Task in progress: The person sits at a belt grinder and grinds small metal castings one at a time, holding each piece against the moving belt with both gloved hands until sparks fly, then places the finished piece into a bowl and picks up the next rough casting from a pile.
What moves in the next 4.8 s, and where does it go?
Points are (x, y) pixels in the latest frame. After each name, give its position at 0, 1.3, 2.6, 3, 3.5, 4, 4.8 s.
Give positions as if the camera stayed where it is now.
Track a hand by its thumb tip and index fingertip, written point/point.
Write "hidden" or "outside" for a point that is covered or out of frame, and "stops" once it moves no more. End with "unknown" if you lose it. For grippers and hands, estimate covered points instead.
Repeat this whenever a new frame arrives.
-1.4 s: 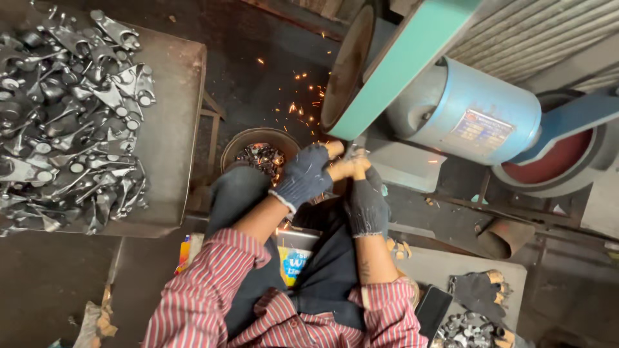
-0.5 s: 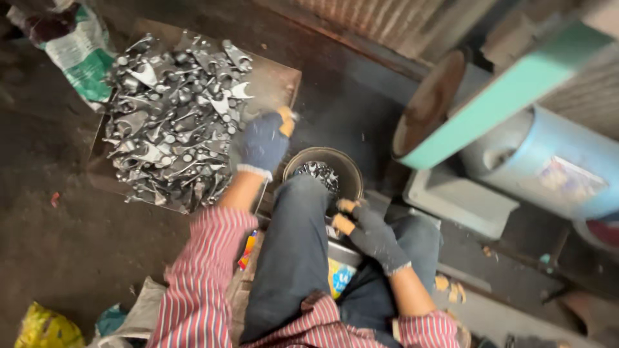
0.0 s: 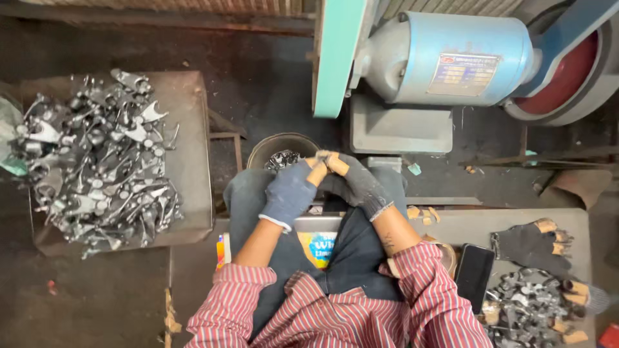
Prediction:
small forked metal casting: (320, 159) (353, 129) (335, 130) (325, 128) (342, 128) (350, 131) (329, 131)
left hand: (321, 174)/(324, 163) (349, 136)/(350, 129) (329, 143)/(329, 137) (319, 138)/(322, 132) (337, 132)/(336, 129) (344, 137)/(344, 134) (331, 149)/(335, 138)
right hand: (333, 157)/(320, 158) (367, 136)/(371, 122) (329, 131)/(327, 134) (327, 129)/(327, 131) (349, 130)/(344, 133) (350, 142)/(346, 140) (327, 139)/(322, 134)

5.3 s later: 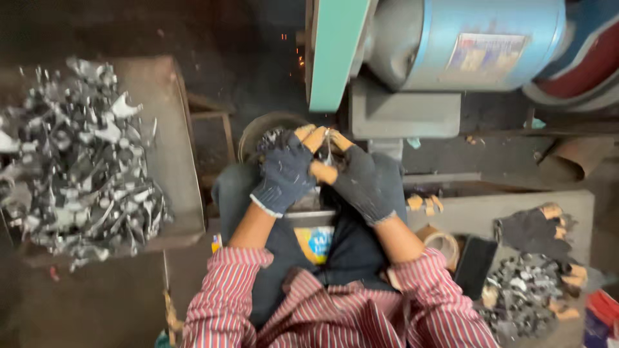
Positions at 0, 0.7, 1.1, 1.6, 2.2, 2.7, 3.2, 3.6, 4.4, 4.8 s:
small forked metal casting: (328, 145) (325, 125) (325, 120) (332, 129) (351, 117) (302, 140) hidden hidden hidden hidden
small forked metal casting: (150, 135) (150, 135) (150, 135) (150, 135) (150, 135) (182, 127) (216, 117) (317, 129) (329, 109) (348, 114)
left hand: (322, 172)/(323, 140) (330, 133)/(337, 122) (327, 134)/(334, 122) (327, 144)/(323, 123) (350, 133)/(347, 126) (212, 116)/(212, 116) (232, 134)/(215, 121) (317, 141)/(317, 137) (328, 116)/(328, 114) (352, 128)/(357, 124)
right hand: (324, 175)/(338, 144) (315, 144)/(311, 122) (318, 139)/(320, 136) (334, 131)/(327, 130) (362, 117)/(356, 115) (337, 133)/(340, 128) (291, 173)/(287, 157) (329, 128)/(312, 132) (339, 113)/(329, 115) (363, 117)/(363, 103)

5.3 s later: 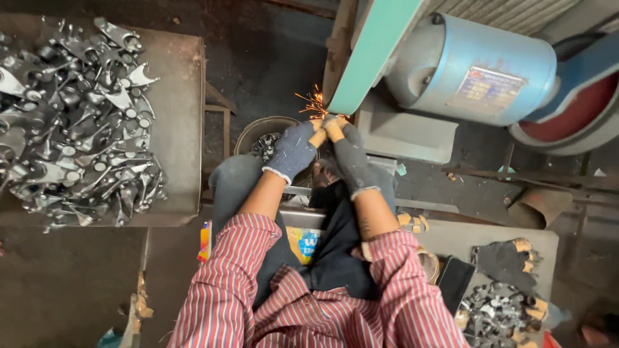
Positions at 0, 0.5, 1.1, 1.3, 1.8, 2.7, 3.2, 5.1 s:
small forked metal casting: (329, 119) (332, 124) (340, 121) (332, 120) (348, 123) (306, 189) (313, 187) hidden
left hand: (322, 132)/(322, 125) (329, 135)/(315, 135) (330, 131)/(337, 129) (326, 122)/(328, 121) (343, 126)/(342, 126) (317, 219)/(303, 193) (315, 211)/(309, 175) unknown
right hand: (328, 126)/(321, 124) (342, 121)/(329, 120) (335, 122)/(332, 126) (335, 126)/(329, 130) (355, 130)/(349, 128) (313, 202)/(315, 193) (317, 199)/(312, 193) (169, 237)/(171, 226)

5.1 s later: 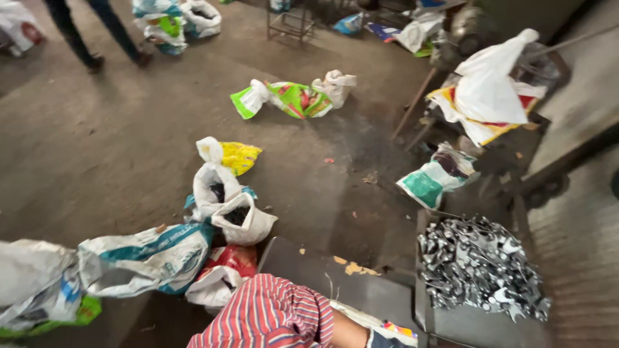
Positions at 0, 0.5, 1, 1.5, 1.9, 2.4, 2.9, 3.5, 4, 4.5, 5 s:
small forked metal casting: (515, 309) (515, 309) (515, 309) (515, 309) (515, 309) (515, 309) (515, 309) (515, 309) (515, 309) (515, 309) outside
right hand: (399, 309)/(397, 307) outside outside outside outside outside outside outside outside outside outside

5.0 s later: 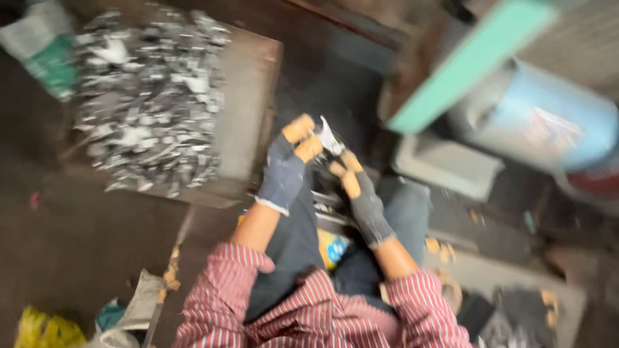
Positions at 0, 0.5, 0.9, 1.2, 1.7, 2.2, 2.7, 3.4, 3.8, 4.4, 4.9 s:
small forked metal casting: (329, 139) (377, 140) (377, 137) (382, 137) (393, 157) (379, 139) (381, 137) (380, 136) (394, 142) (386, 172) (381, 146)
left hand: (315, 143)/(311, 124) (374, 152)/(368, 146) (372, 141)/(374, 140) (380, 142)/(381, 140) (384, 169)/(383, 150) (373, 149)/(371, 146) (381, 148)/(378, 145) (373, 141)/(372, 140) (391, 149)/(387, 148) (379, 189)/(383, 156) (374, 163)/(384, 155)
right hand: (345, 178)/(340, 163) (380, 144)/(362, 147) (380, 148)/(373, 149) (389, 146)/(379, 147) (398, 163)/(406, 152) (382, 141)/(372, 144) (393, 142)/(381, 136) (382, 144)/(377, 146) (401, 151)/(394, 149) (382, 177)/(387, 169) (374, 159)/(367, 154)

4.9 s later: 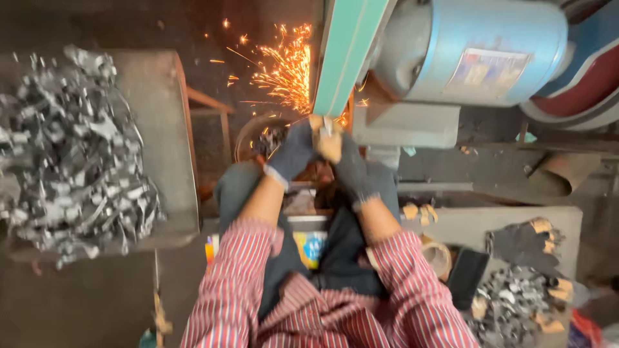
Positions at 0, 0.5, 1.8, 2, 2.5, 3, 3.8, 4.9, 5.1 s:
small forked metal casting: (327, 126) (327, 155) (329, 153) (333, 140) (352, 118) (349, 127) hidden hidden hidden
small forked metal casting: hidden hidden hidden hidden hidden hidden (97, 111) (313, 153) (317, 113)
left hand: (328, 144)/(336, 132) (324, 170)/(323, 136) (332, 176)/(341, 144) (330, 155)/(330, 128) (343, 130)/(341, 125) (301, 131)/(298, 127) (116, 118)/(91, 110) (306, 166)/(307, 160) (319, 125)/(315, 119)
right hand: (327, 139)/(320, 136) (320, 174)/(323, 149) (331, 146)/(326, 146) (334, 140)/(325, 140) (355, 126)/(348, 125) (361, 123)/(358, 115) (290, 215)/(290, 194) (324, 154)/(312, 148) (323, 113)/(308, 117)

